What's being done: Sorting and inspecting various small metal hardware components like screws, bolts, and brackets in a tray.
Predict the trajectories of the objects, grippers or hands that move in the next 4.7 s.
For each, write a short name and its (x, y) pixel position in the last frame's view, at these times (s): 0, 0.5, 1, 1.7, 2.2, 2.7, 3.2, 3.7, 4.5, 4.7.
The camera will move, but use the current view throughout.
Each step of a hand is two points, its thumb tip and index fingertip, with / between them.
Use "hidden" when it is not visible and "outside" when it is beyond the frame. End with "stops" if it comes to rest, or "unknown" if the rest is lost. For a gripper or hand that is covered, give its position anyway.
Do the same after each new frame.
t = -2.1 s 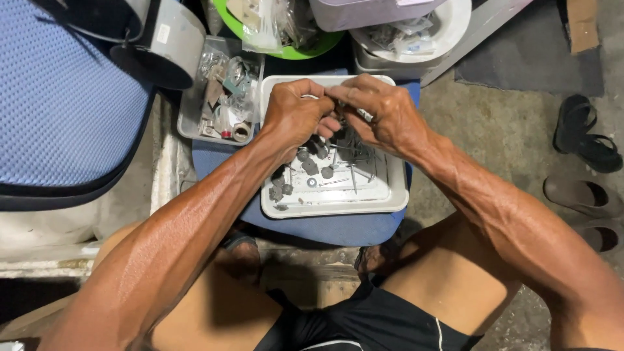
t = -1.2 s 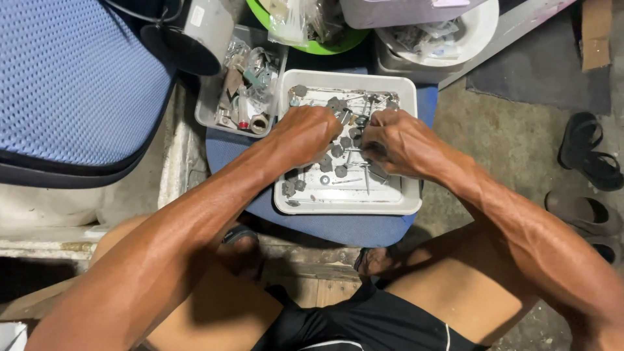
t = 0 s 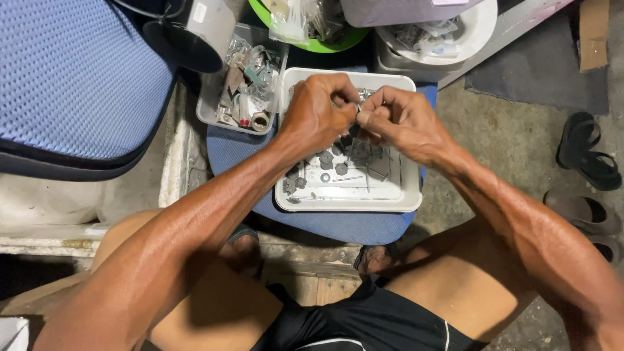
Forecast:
silver roofing nail: (359, 110) (363, 98) (370, 93) hidden hidden hidden hidden hidden hidden hidden
silver roofing nail: hidden hidden hidden (367, 138) (365, 135) (362, 134) (367, 120) hidden hidden hidden
gray rubber washer: hidden hidden hidden (339, 128) (346, 121) (343, 121) (363, 123) hidden hidden hidden
left hand: (348, 108)/(357, 105) (349, 105)/(359, 98) (343, 126)/(343, 130) (329, 132)/(337, 134) (337, 124)/(340, 121) (337, 124)/(340, 121) (352, 127)/(362, 123) (340, 172)/(341, 170) (355, 132)/(357, 132) (360, 130)/(359, 132)
right hand: (362, 119)/(361, 117) (362, 118)/(365, 108) (369, 112)/(382, 116) (370, 142)/(361, 138) (365, 137)/(359, 133) (364, 135)/(356, 133) (371, 124)/(372, 118) (379, 172)/(370, 172) (380, 142)/(380, 142) (378, 142)/(376, 140)

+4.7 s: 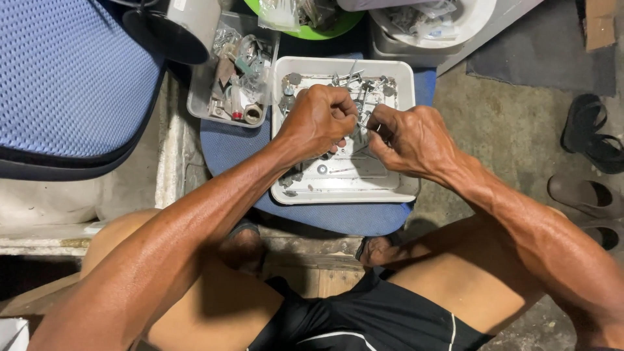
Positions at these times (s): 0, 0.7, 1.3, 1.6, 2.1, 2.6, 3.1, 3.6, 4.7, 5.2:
silver roofing nail: (367, 128) (371, 108) hidden hidden hidden hidden hidden hidden hidden hidden
silver roofing nail: hidden hidden hidden hidden hidden hidden hidden (370, 147) (362, 133) (380, 91)
left hand: (355, 121)/(354, 122) (363, 104)/(366, 112) (327, 155)/(328, 156) (342, 121)/(343, 122) (351, 119)/(352, 123) (353, 110)/(358, 117) (312, 140)/(318, 147) (312, 120)/(319, 121) (349, 122)/(348, 122) (352, 114)/(358, 111)
right hand: (374, 132)/(372, 130) (364, 113)/(374, 113) (382, 154)/(378, 148) (379, 132)/(378, 129) (373, 134)/(373, 132) (362, 122)/(368, 114) (389, 143)/(380, 135) (378, 152)/(371, 145) (370, 138)/(370, 133) (384, 91)/(391, 85)

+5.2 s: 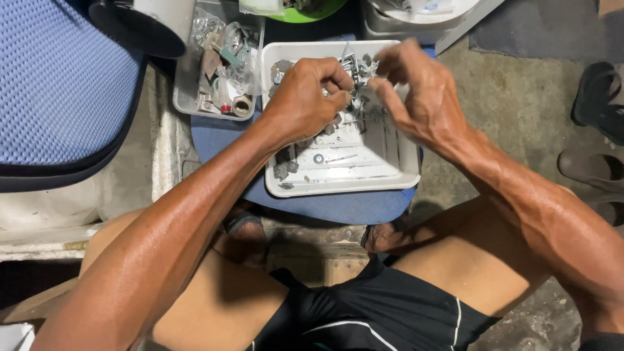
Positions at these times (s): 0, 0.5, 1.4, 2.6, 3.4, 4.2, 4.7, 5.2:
silver roofing nail: hidden hidden hidden hidden (387, 84) (359, 61) hidden hidden
left hand: (344, 99)/(350, 95) (335, 124)/(328, 118) (348, 97)/(346, 101) (306, 88)/(316, 104) (351, 94)/(355, 96) (354, 69)/(358, 71) (330, 93)/(336, 106) (321, 106)/(322, 108)
right hand: (376, 72)/(383, 65) (375, 127)/(373, 122) (374, 116)/(373, 112) (370, 104)/(379, 106) (387, 85)/(388, 84) (382, 76)/(365, 50) (392, 74)/(385, 66) (386, 111)/(383, 107)

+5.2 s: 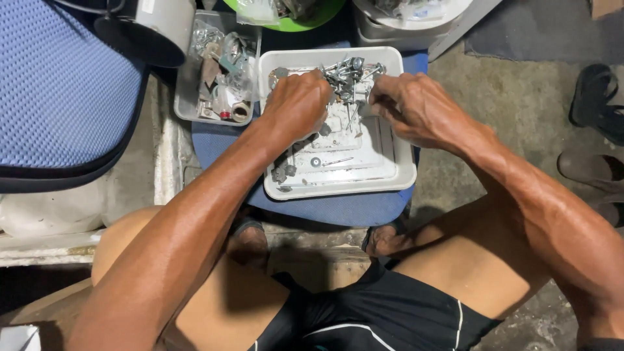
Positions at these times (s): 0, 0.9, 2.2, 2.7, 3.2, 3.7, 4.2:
left hand: (318, 110)/(319, 113) (336, 96)/(339, 101) (309, 90)/(314, 100) (334, 100)/(327, 90) (305, 81)/(309, 98) (352, 87)/(350, 87) (357, 87)/(366, 93)
right hand: (380, 114)/(377, 110) (362, 113)/(354, 112) (391, 114)/(389, 111) (381, 103)/(384, 103) (383, 104)/(380, 101) (379, 109)/(377, 111) (369, 91)/(374, 91)

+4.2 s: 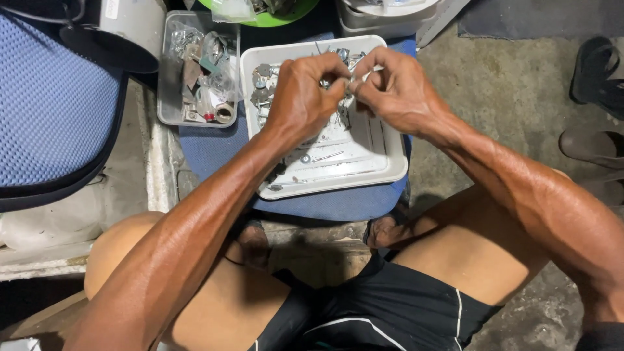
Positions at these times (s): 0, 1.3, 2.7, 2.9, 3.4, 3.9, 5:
left hand: (340, 79)/(349, 84) (280, 85)/(282, 104) (307, 104)/(304, 112) (296, 101)/(304, 108) (303, 103)/(308, 108) (309, 114)/(310, 115) (320, 98)/(318, 97)
right hand: (352, 82)/(357, 82) (349, 96)/(341, 93) (343, 106)/(341, 106) (343, 111)/(338, 113) (342, 110)/(337, 112) (346, 105)/(341, 107) (344, 104)/(337, 103)

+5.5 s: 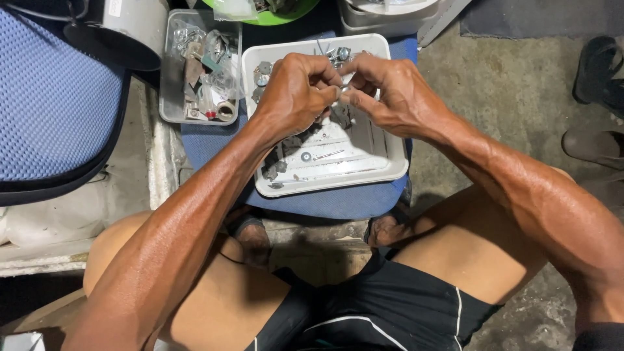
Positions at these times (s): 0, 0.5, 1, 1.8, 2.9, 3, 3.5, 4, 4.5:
silver roofing nail: hidden hidden (332, 88) (346, 76) (344, 73) (339, 76) hidden hidden hidden
bunch of roofing nails with washers: (334, 59) (334, 59) (334, 59) (334, 59) (334, 59) (334, 59) (334, 59) (322, 72) (329, 72)
left hand: (338, 90)/(338, 93) (300, 123)/(303, 122) (312, 118)/(306, 123) (324, 94)/(322, 96) (345, 86)/(329, 87) (332, 83)/(324, 85) (284, 76)/(297, 76) (318, 84)/(322, 68) (321, 80)/(323, 97)
right hand: (343, 94)/(339, 76) (356, 71)/(359, 65) (337, 108)/(346, 99) (342, 79)/(339, 79) (351, 74)/(330, 56) (344, 77)/(329, 61) (361, 85)/(345, 81) (349, 81)/(343, 79) (350, 70)/(348, 67)

